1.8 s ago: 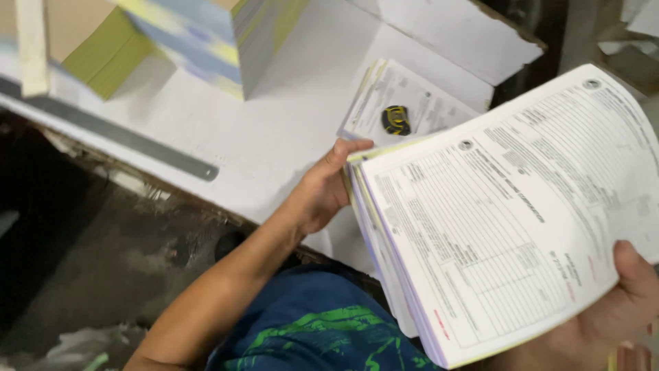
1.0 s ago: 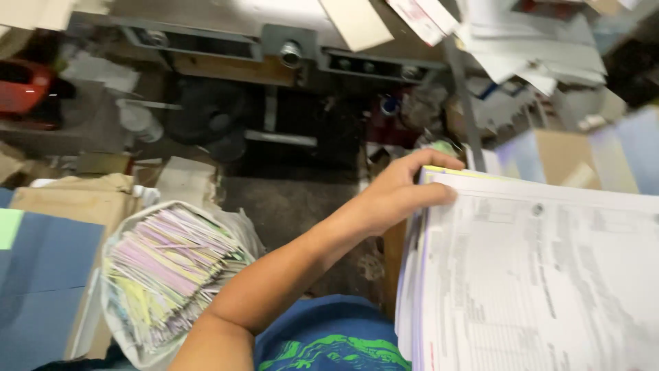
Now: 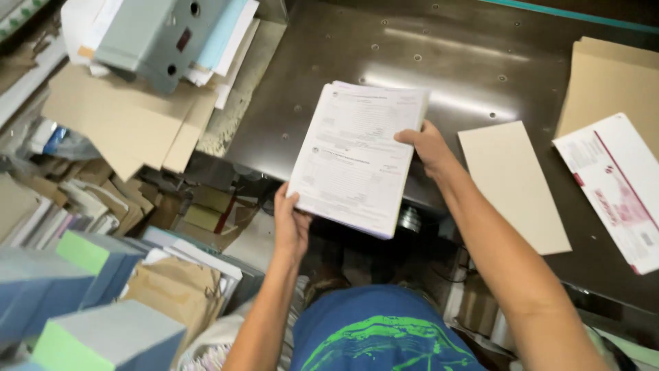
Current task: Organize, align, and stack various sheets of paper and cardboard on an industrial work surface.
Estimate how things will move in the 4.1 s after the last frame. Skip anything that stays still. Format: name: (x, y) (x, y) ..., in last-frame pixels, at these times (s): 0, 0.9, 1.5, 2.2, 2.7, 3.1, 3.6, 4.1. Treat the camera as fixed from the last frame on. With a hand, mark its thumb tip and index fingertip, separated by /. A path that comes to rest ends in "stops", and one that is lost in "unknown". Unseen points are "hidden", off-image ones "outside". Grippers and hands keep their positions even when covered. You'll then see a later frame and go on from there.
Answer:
stack of printed forms: (358, 158) (390, 68) (393, 75) stops
white card with red print: (616, 191) (616, 191) (629, 183) outside hidden hidden hidden hidden
pale rectangular cardboard piece: (514, 188) (514, 188) (514, 188) (514, 188) (514, 188) (529, 185) (549, 199) (549, 199)
tan kraft cover sheet: (613, 88) (613, 88) (613, 88) (613, 88) (613, 88) (613, 88) (613, 88) (640, 107)
left hand: (296, 195)/(294, 180) (306, 103)/(299, 99) (296, 94)/(295, 87) (313, 90)/(313, 89) (310, 94)/(308, 89) (298, 95)/(296, 88) stops
right hand: (399, 132)/(399, 119) (439, 119)/(454, 116) outside outside outside (508, 210)/(531, 197) (570, 148)/(601, 144) (589, 147)/(593, 149)

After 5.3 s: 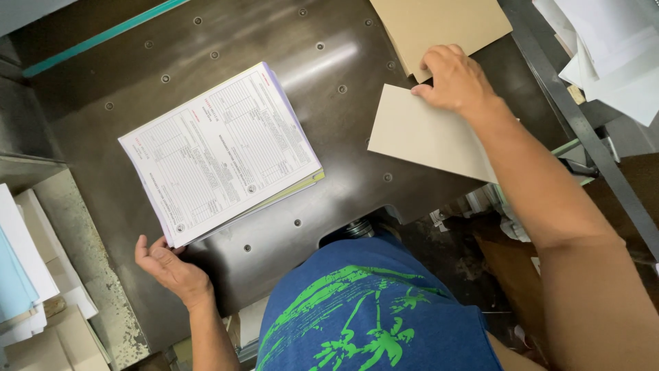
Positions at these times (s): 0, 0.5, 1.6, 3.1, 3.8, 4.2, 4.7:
tan kraft cover sheet: (441, 26) (435, 19) (425, 17) (85, 257) (188, 174) (176, 184) (159, 187)
left hand: (156, 250)/(145, 235) (155, 249)/(142, 237) (158, 248)/(146, 235) (197, 209)/(201, 199) (221, 233)/(172, 216) (231, 229)/(169, 214) (296, 178)/(274, 144)
right hand: (414, 93)/(426, 72) (420, 76)/(427, 66) (425, 65)/(428, 66) (330, 184)/(321, 183) (331, 150)/(318, 136) (316, 135)/(313, 132) (303, 147)/(300, 124)

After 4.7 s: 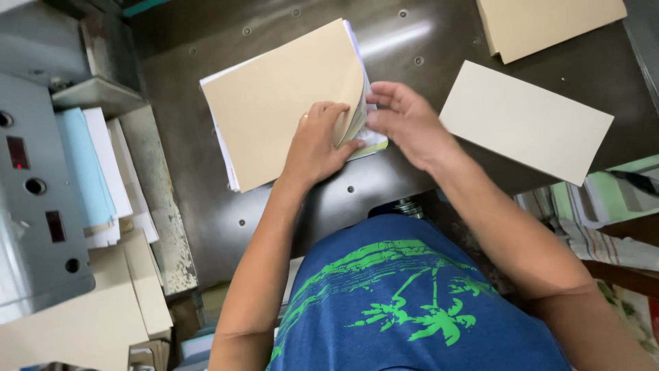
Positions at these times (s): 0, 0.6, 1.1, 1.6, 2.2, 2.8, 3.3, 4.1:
tan kraft cover sheet: (283, 103) (280, 99) (278, 101) (281, 101) (274, 101) (279, 104) (294, 109) (314, 139)
left hand: (361, 145)/(346, 108) (357, 142)/(342, 112) (333, 120)/(331, 109) (337, 123)/(334, 111) (327, 105)/(335, 105) (308, 100)/(327, 93) (238, 175)/(234, 167) (220, 186)/(243, 172)
right hand: (374, 114)/(372, 93) (362, 133)/(367, 95) (381, 117)/(380, 96) (356, 98)/(353, 92) (380, 67)/(366, 77) (374, 59)/(353, 81) (359, 99)/(356, 79) (381, 143)/(382, 108)

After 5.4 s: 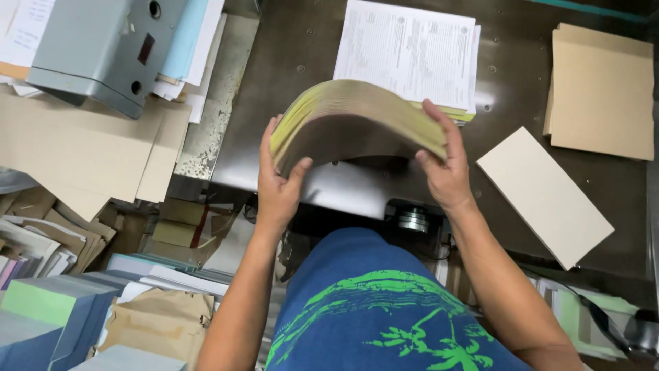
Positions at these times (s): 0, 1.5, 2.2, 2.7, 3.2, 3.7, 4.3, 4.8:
tan kraft cover sheet: (358, 134) (354, 156) (322, 170) (319, 184) (311, 183) (310, 138) (318, 140) (321, 140)
left hand: (309, 157)/(276, 120) (296, 186)/(292, 173) (285, 202)/(259, 203) (293, 223)/(268, 195) (269, 172)/(262, 172) (260, 146)/(220, 113) (264, 147)/(233, 114) (273, 150)/(257, 126)
right hand: (418, 151)/(440, 103) (405, 155)/(403, 149) (364, 191)/(359, 183) (358, 148)/(347, 158) (317, 140)/(328, 136) (345, 102)/(349, 62) (367, 88)/(354, 71) (365, 101)/(356, 83)

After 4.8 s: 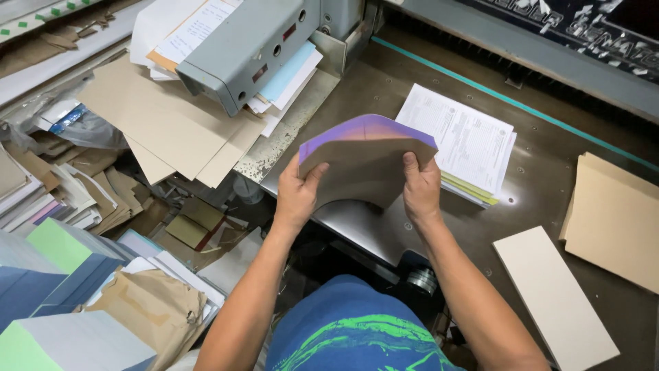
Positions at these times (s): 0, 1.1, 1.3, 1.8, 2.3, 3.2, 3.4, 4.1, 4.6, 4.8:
tan kraft cover sheet: (364, 172) (345, 183) (362, 214) (354, 209) (372, 228) (399, 209) (406, 198) (398, 209) (382, 214) (373, 218)
left hand: (326, 167)/(320, 147) (329, 206)/(333, 202) (342, 230)/(345, 224) (336, 230)/(340, 229) (300, 235)/(308, 232) (342, 189)/(340, 179) (345, 191)/(337, 168) (336, 197)/(331, 182) (333, 195)/(327, 187) (334, 187)/(327, 177)
right hand: (408, 153)/(403, 139) (371, 149)/(381, 148) (356, 178)/(361, 165) (433, 250)/(421, 252) (413, 227)/(413, 217) (445, 200)/(443, 197) (449, 201)/(458, 194) (442, 208)/(449, 201) (416, 231)/(417, 226) (407, 239)/(408, 233)

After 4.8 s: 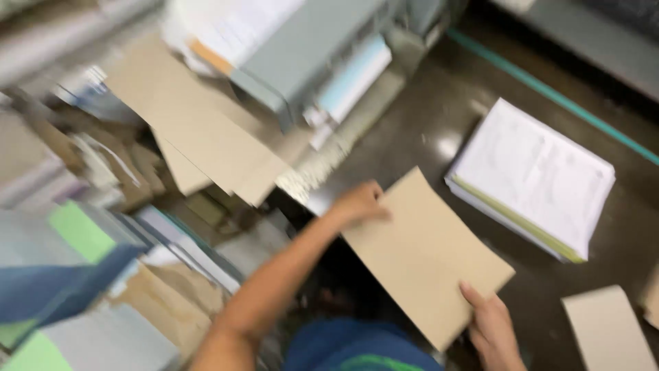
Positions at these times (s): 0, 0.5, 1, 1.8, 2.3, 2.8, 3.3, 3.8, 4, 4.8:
tan kraft cover sheet: (427, 256) (412, 251) (406, 281) (426, 291) (418, 299) outside outside outside outside outside
left hand: (388, 217)/(379, 200) (377, 301)/(350, 271) (361, 316)/(353, 269) (370, 306)/(372, 291) (363, 309)/(365, 285) outside/(350, 355) (341, 358)/(342, 341) (381, 369)/(385, 361) outside/(427, 365) outside
right hand: (465, 286)/(463, 274) (441, 295)/(439, 283) (480, 345)/(456, 331) (424, 342)/(419, 324) (468, 354)/(470, 341) outside outside outside outside outside

